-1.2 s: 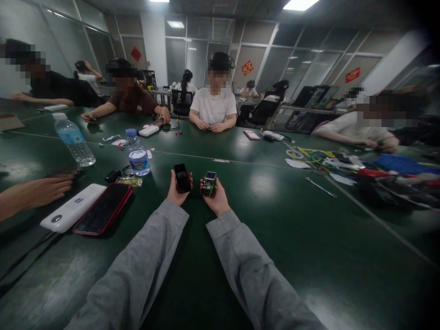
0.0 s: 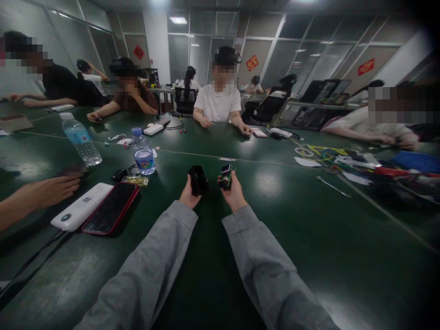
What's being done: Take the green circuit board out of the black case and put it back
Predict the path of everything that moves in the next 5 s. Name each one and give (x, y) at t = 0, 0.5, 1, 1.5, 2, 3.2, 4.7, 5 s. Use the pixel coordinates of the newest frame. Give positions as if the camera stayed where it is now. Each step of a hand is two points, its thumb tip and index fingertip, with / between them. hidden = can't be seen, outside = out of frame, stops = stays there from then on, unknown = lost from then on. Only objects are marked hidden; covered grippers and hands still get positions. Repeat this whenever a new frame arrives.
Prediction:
green circuit board with small display: (225, 178) (208, 173) (208, 172) (205, 174) (203, 175) hidden (218, 181) (216, 180)
left hand: (190, 174)/(199, 172) (193, 173)/(205, 170) (194, 174)/(200, 169) (194, 174)/(199, 171) (194, 174)/(201, 172) (206, 177)/(199, 170) (186, 170)/(196, 171) (186, 172)/(195, 172)
right hand: (231, 171)/(226, 171) (208, 172)/(213, 163) (206, 174)/(212, 164) (202, 178)/(207, 169) (202, 179)/(204, 169) (208, 178)/(206, 173) (221, 179)/(215, 175) (220, 180)/(215, 176)

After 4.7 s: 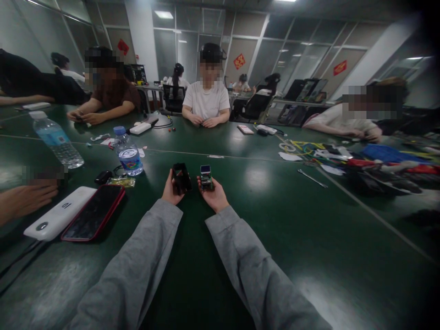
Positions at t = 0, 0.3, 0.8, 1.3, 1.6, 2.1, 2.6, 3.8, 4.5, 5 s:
black plastic case: (181, 178) (180, 178) (188, 182) (188, 182) (186, 179) (191, 183) (194, 178) (199, 170) (184, 177) (183, 178)
green circuit board with small display: (206, 179) (205, 178) (208, 175) (198, 174) (190, 178) (192, 180) hidden (207, 181) (204, 179) (204, 179)
left hand: (174, 169)/(185, 170) (174, 171)/(184, 171) (181, 173)/(191, 173) (185, 173)/(196, 173) (184, 174)/(194, 172) (185, 175)/(193, 175) (197, 175)/(190, 173) (198, 175)/(190, 160) (175, 169)/(188, 170) (175, 170)/(187, 170)
right hand: (209, 177)/(204, 173) (208, 177)/(203, 174) (212, 170)/(209, 170) (197, 176)/(198, 166) (186, 182)/(188, 171) (212, 176)/(207, 174) stops

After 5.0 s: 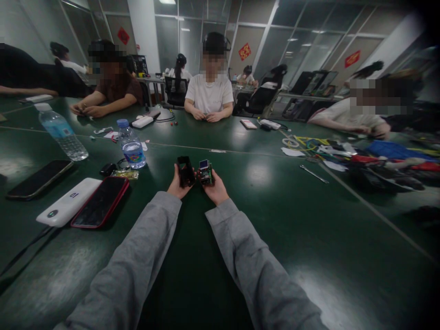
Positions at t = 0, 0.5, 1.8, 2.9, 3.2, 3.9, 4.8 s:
black plastic case: (186, 171) (185, 172) (187, 173) (185, 173) (186, 173) (198, 173) (191, 160)
green circuit board with small display: (206, 172) (207, 172) (194, 166) (186, 170) (186, 170) hidden (203, 173)
left hand: (177, 164)/(189, 164) (178, 165)/(189, 165) (182, 165)/(195, 163) (177, 166)/(192, 167) (178, 167)/(192, 168) (197, 171)/(195, 165) (191, 159)/(186, 149)
right hand: (211, 169)/(207, 165) (209, 170)/(209, 166) (193, 170)/(195, 154) (197, 177)/(189, 171) (196, 178)/(188, 171) (208, 169)/(201, 168) (208, 171)/(204, 169)

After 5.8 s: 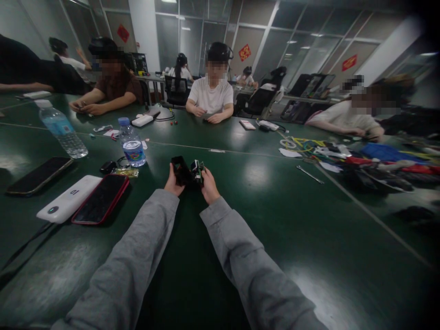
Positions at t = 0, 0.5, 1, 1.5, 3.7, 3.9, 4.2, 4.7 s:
black plastic case: (180, 171) (180, 170) (179, 168) (183, 172) (203, 171) stops
green circuit board with small display: (197, 172) (187, 163) (184, 163) (184, 169) hidden hidden hidden hidden
right hand: (202, 171)/(201, 165) (188, 163)/(192, 150) (183, 168)/(185, 154) (201, 169)/(200, 166) (210, 170)/(202, 167) (210, 170)/(202, 166) (210, 170)/(203, 166) (206, 170)/(204, 166)

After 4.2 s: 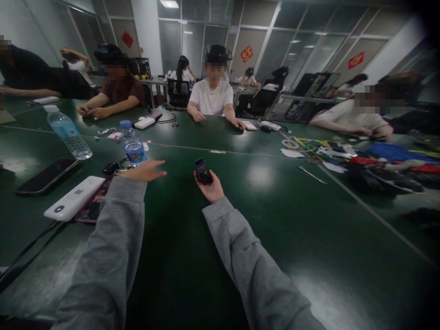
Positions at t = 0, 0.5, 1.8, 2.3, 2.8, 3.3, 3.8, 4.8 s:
black plastic case: (203, 171) (200, 171) (192, 167) (189, 174) stops
green circuit board with small display: hidden hidden (206, 170) (201, 171) (201, 167) (200, 169) (195, 168) (191, 170)
right hand: (209, 171)/(202, 167) (206, 171)/(204, 167) (212, 170)/(206, 168) (208, 169)/(207, 166) (208, 164)/(206, 160) (203, 165)/(203, 160) (194, 169)/(196, 162) (194, 173)/(195, 165)

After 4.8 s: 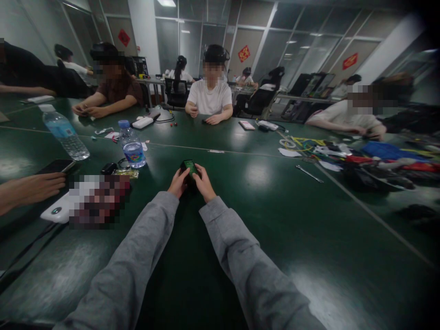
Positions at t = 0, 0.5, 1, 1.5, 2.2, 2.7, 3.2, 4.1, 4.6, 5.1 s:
black plastic case: (189, 173) (195, 171) (198, 171) (201, 171) (201, 172) (202, 171) (188, 168) (182, 174) (185, 175) (185, 175)
green circuit board with small display: (190, 170) hidden hidden hidden hidden hidden (206, 175) (207, 173) (207, 173) (204, 165)
left hand: (191, 169)/(189, 166) (196, 172)/(188, 162) (202, 176)/(198, 161) (203, 175)/(203, 162) (203, 178)/(202, 166) (203, 176)/(202, 165) (185, 166)/(187, 165) (175, 166)/(186, 166) (178, 165)/(187, 168) (181, 166)/(188, 169)
right hand: (194, 173)/(194, 164) (199, 168)/(199, 167) (204, 167)/(199, 167) (208, 168)/(199, 166) (207, 168)/(199, 167) (207, 168)/(198, 166) (213, 168)/(205, 169) (213, 168)/(204, 169) (212, 168)/(204, 168) (208, 166)/(205, 164)

